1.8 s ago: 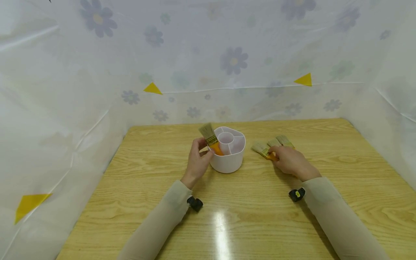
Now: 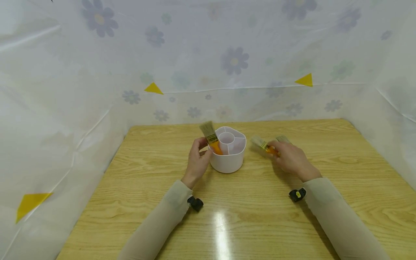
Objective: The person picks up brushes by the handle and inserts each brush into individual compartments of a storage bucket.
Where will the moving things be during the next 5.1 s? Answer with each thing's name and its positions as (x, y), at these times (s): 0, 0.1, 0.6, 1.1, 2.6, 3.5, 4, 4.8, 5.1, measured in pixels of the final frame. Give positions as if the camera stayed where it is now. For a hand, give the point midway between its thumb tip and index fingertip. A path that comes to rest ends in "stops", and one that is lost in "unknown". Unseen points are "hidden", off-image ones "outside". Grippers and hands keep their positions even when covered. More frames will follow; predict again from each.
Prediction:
paintbrush with orange handle: (272, 150) (272, 149) (271, 146) (271, 145) (269, 141) (265, 141) (264, 141) (261, 142) (260, 142)
right hand: (271, 151) (271, 150) (272, 147) (271, 145) (269, 142) (266, 141) (264, 141) (261, 142) (259, 142)

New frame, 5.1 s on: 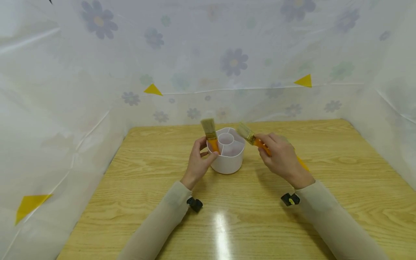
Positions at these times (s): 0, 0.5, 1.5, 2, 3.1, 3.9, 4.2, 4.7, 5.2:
paintbrush with orange handle: (259, 143) (257, 144) (252, 141) (245, 140) (235, 134) (228, 132) stops
right hand: (259, 143) (256, 143) (251, 141) (245, 139) (234, 133) (227, 131) stops

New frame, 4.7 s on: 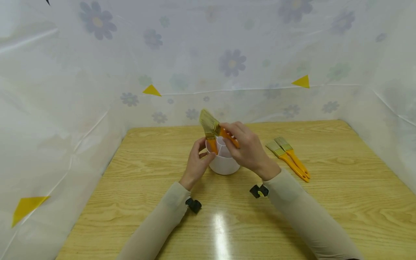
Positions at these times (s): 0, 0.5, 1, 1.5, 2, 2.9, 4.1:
paintbrush with orange handle: (224, 134) (224, 134) (221, 134) (223, 137) (223, 138) (224, 141) (224, 145)
right hand: (223, 133) (224, 134) (220, 134) (222, 136) (223, 138) (224, 140) (223, 143)

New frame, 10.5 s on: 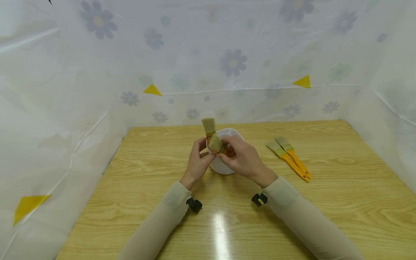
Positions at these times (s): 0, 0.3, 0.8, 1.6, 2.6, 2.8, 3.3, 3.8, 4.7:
right hand: (221, 148) (223, 148) (228, 148) (238, 144) (248, 140) (250, 139) (255, 137) (260, 135) (264, 135)

